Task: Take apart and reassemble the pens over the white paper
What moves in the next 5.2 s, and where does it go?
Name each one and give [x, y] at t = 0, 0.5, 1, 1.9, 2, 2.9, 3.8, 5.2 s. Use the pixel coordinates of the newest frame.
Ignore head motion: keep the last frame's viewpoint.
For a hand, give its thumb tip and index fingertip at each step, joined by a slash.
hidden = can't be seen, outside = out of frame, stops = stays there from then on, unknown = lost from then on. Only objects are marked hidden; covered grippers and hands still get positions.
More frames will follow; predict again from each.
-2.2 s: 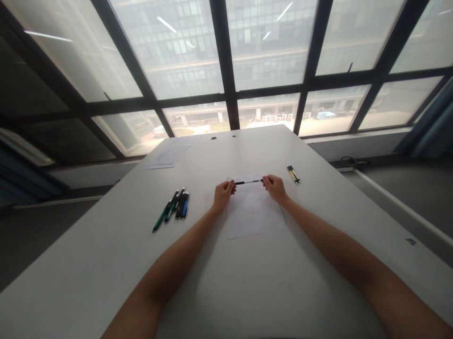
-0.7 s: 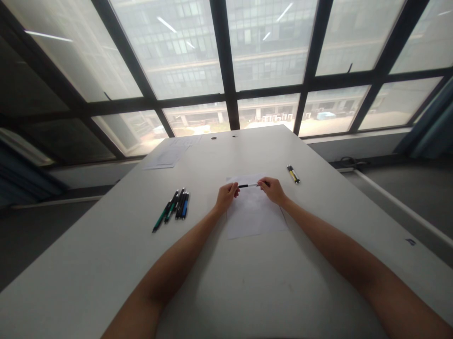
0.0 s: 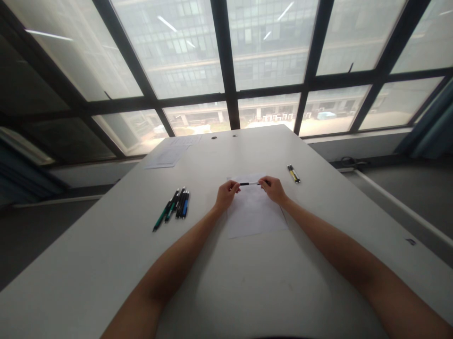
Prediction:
clear pen with black grip: [254, 184] [254, 184] [254, 184] [255, 189] [255, 189] [258, 187] [273, 179] [275, 183]
thin ink refill: hidden hidden hidden hidden hidden hidden [242, 183] [249, 193]
left hand: [239, 184]/[240, 189] [242, 186]/[239, 180] [240, 184]/[240, 188] [242, 185]/[241, 196] [242, 185]/[241, 196] [244, 189]/[244, 189] [237, 186]/[239, 186] [248, 195]/[248, 195]
right hand: [260, 181]/[259, 185] [260, 181]/[260, 185] [260, 181]/[259, 186] [254, 191]/[254, 190] [255, 191]/[253, 189] [256, 187]/[256, 187] [271, 179]/[269, 179] [250, 196]/[249, 195]

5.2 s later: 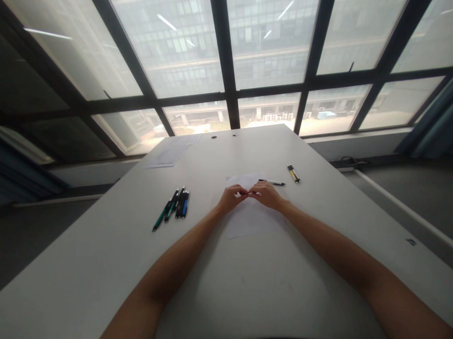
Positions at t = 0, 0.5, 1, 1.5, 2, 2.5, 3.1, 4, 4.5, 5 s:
thin ink refill: [249, 193] [252, 190] [255, 188] [255, 189] [253, 192] [258, 183] [259, 182] [255, 186] [255, 187] [252, 190]
left hand: [248, 195]/[248, 195] [243, 188]/[243, 188] [241, 191]/[240, 189] [241, 192]/[244, 188] [247, 194]/[247, 192] [239, 188]/[240, 187] [236, 185]/[237, 186] [240, 188]/[241, 187] [242, 189]/[242, 189] [244, 191]/[245, 191]
right hand: [249, 195]/[249, 195] [253, 191]/[252, 193] [255, 189]/[255, 191] [257, 190]/[255, 192] [253, 192]/[251, 194] [258, 183]/[257, 185] [261, 182]/[259, 184] [257, 187]/[254, 188] [256, 187]/[253, 189] [254, 191]/[250, 192]

